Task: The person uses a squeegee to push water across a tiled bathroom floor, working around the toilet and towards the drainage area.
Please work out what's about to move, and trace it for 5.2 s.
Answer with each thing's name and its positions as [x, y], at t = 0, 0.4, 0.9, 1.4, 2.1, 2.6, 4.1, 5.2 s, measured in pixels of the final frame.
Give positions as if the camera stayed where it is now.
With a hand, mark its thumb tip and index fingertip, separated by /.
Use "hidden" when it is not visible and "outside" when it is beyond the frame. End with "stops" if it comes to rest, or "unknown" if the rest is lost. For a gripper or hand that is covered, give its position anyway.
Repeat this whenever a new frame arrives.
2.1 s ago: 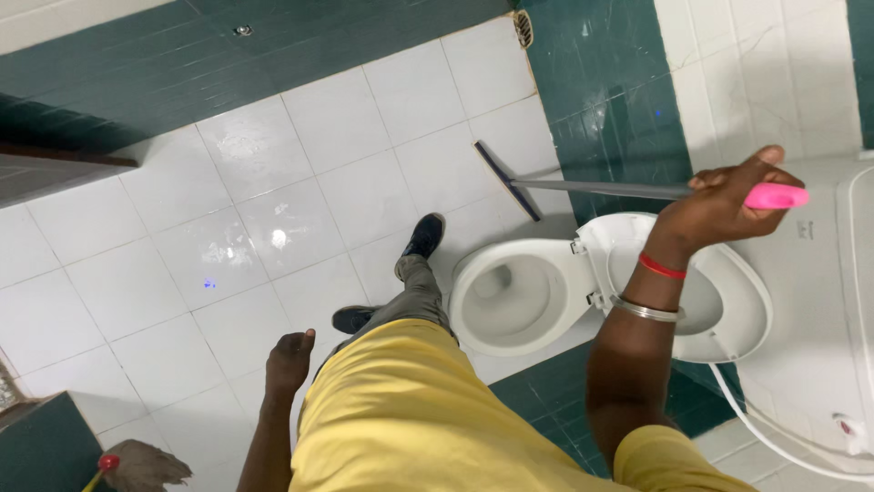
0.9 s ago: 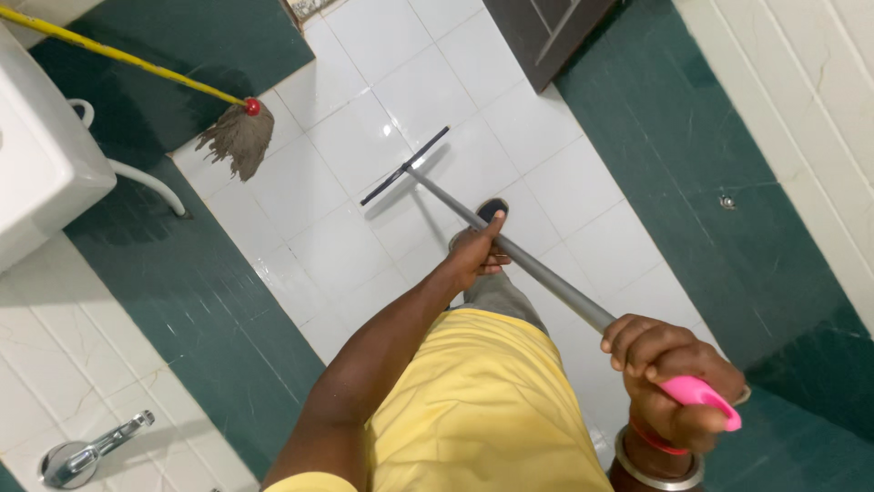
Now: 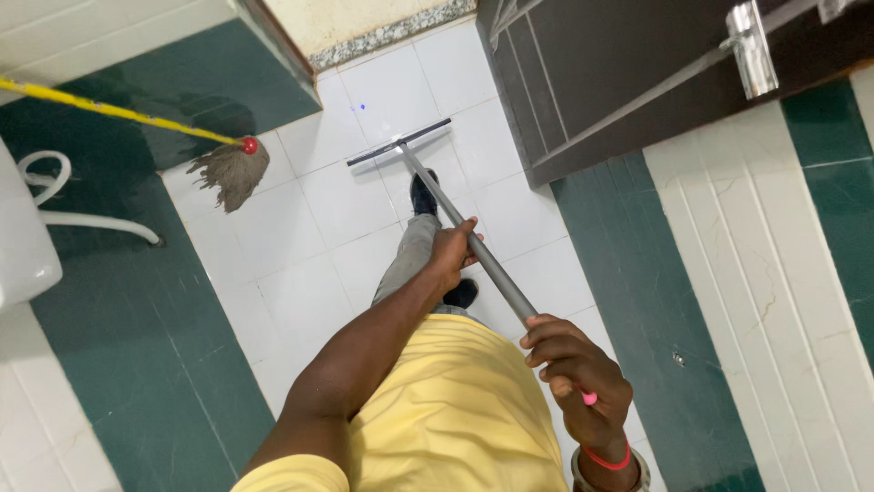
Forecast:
grey floor squeegee with pink grip: [472, 242] [480, 75] [479, 3] [483, 20] [489, 93] [525, 158] [488, 145] [356, 66]
left hand: [474, 220]/[478, 232] [493, 114]/[496, 122] [486, 59]/[491, 69] [487, 63]/[483, 81] [494, 119]/[480, 125] [541, 186]/[530, 199] [510, 176]/[494, 177] [393, 85]/[382, 96]
right hand: [551, 383]/[547, 380] [543, 160]/[554, 178] [545, 8]/[554, 44] [555, 34]/[550, 66] [564, 165]/[556, 190] [669, 251]/[650, 276] [574, 248]/[578, 270] [335, 116]/[366, 127]

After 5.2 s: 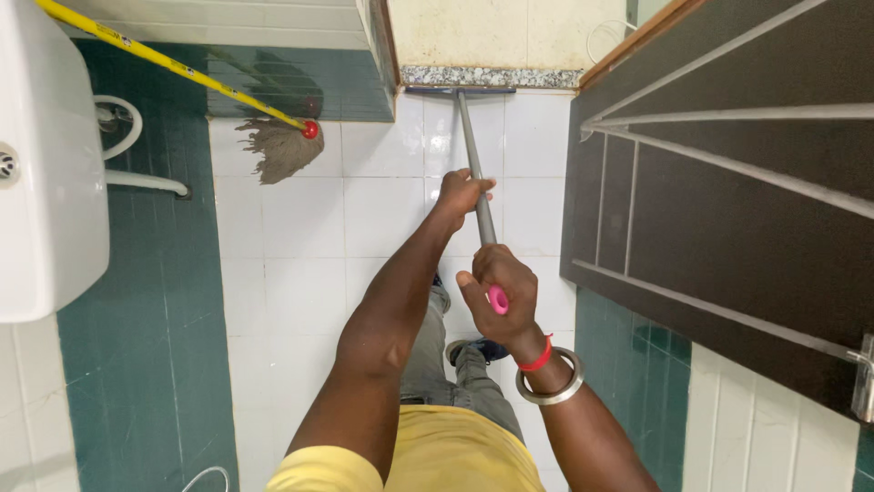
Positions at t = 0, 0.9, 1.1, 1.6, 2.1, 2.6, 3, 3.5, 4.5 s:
grey floor squeegee with pink grip: [477, 174] [465, 361] [488, 435] [515, 425] [523, 452] [485, 259] [485, 305] outside outside
left hand: [492, 177]/[472, 172] [486, 374]/[468, 349] [513, 433]/[495, 416] [505, 410]/[519, 375] [519, 438]/[531, 420] [481, 271]/[491, 242] [473, 307]/[482, 282] outside/[527, 469] [553, 477]/[560, 459]
right hand: [463, 274]/[487, 295] outside outside outside outside [513, 413]/[512, 424] [516, 451]/[509, 470] outside outside

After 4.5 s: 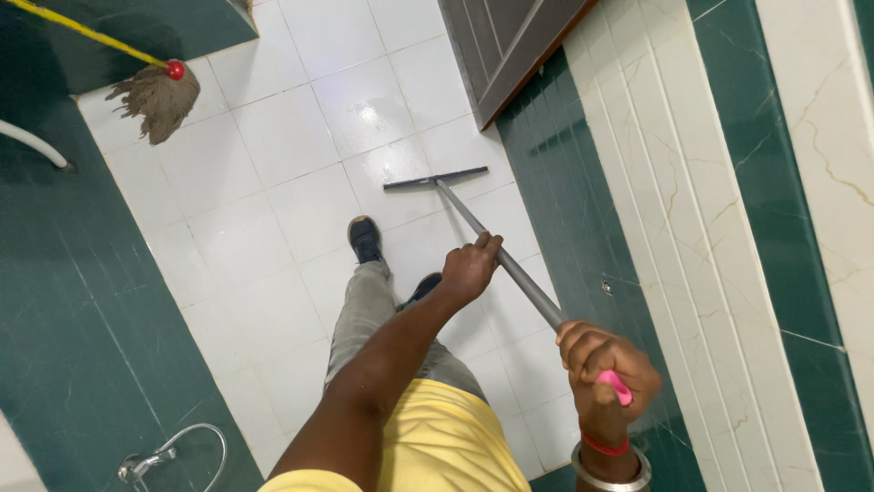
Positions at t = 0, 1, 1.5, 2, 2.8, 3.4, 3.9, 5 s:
grey floor squeegee with pink grip: [489, 242] [451, 100] outside [430, 35] [522, 263] [503, 234] [569, 261] [616, 237]
left hand: [495, 261]/[495, 242] [486, 150]/[468, 144] [443, 14]/outside [435, 104]/[437, 71] [530, 283]/[515, 261] [498, 256]/[498, 231] [558, 274]/[559, 256] [551, 246]/[561, 236]
right hand: [601, 368]/[591, 379] [594, 137]/[569, 160] outside [471, 90]/[473, 111] [640, 399]/[645, 423] [605, 363]/[616, 379] [759, 408]/[712, 382] [632, 283]/[666, 314]

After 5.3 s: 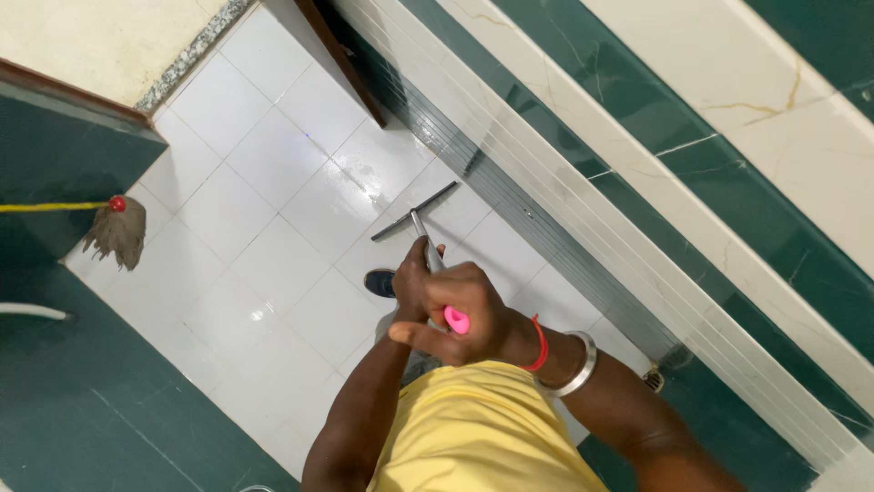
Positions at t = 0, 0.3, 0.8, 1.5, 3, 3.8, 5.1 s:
grey floor squeegee with pink grip: [427, 246] [401, 234] [454, 288] [301, 336] [349, 311] [317, 331] [86, 289]
left hand: [440, 257]/[422, 236] [414, 241]/[403, 219] [477, 294]/[475, 276] [347, 320]/[333, 305] [396, 300]/[383, 282] [381, 307]/[377, 295] [183, 284]/[170, 260]
right hand: [398, 334]/[453, 324] [419, 349]/[459, 327] [521, 384]/[548, 403] [313, 426]/[331, 438] [419, 445]/[445, 434] [341, 470]/[379, 424] [20, 387]/[63, 379]

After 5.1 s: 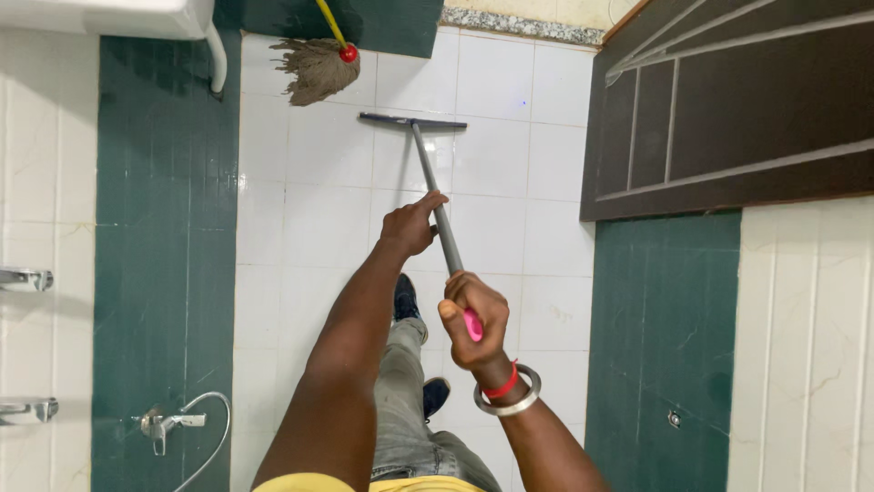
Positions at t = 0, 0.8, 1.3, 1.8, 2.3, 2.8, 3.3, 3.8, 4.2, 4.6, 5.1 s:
grey floor squeegee with pink grip: [436, 195] [486, 363] [483, 329] [508, 334] [506, 193] [436, 261] [493, 457] [537, 409] [501, 286] [404, 213] [365, 220]
left hand: [435, 228]/[444, 200] [473, 361]/[481, 339] [485, 355]/[491, 328] [515, 364]/[520, 346] [502, 216]/[504, 205] [441, 289]/[432, 274] [513, 483]/[490, 451] [539, 410]/[533, 379] [475, 280]/[498, 282] [412, 232]/[403, 231] [372, 239]/[367, 237]
right hand: [441, 299]/[462, 318] outside outside unknown

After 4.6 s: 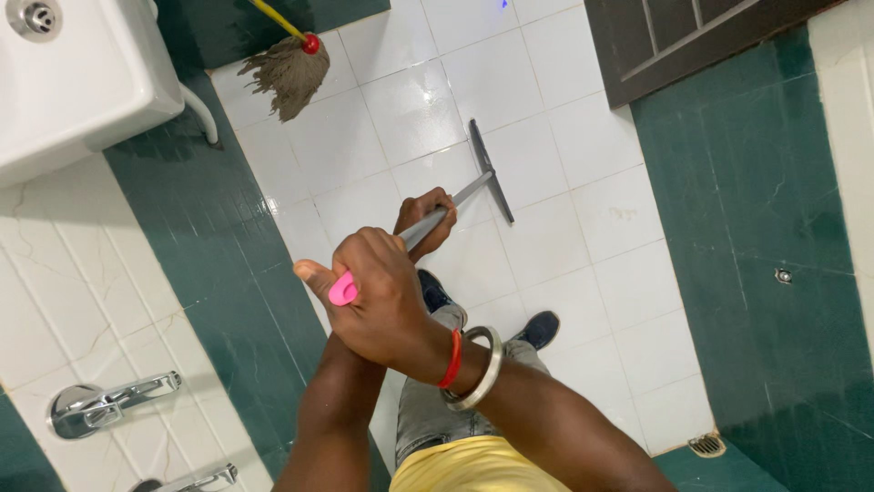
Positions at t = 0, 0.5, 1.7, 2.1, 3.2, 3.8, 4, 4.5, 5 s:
grey floor squeegee with pink grip: [448, 206] [413, 227] [551, 421] [508, 345] [425, 384] [463, 281] [445, 272] [421, 285] [456, 347]
left hand: [458, 214]/[449, 215] [422, 234]/[417, 234] [555, 394]/[535, 385] [502, 330]/[498, 312] [426, 345]/[417, 345] [479, 262]/[466, 259] [468, 254]/[453, 256] [439, 273]/[430, 272] [462, 325]/[453, 320]
right hand: [303, 272]/[343, 281] [239, 330]/[284, 330] outside [434, 447]/[472, 449] outside [328, 387]/[386, 397] [303, 366]/[363, 374] [279, 439]/[328, 424] outside

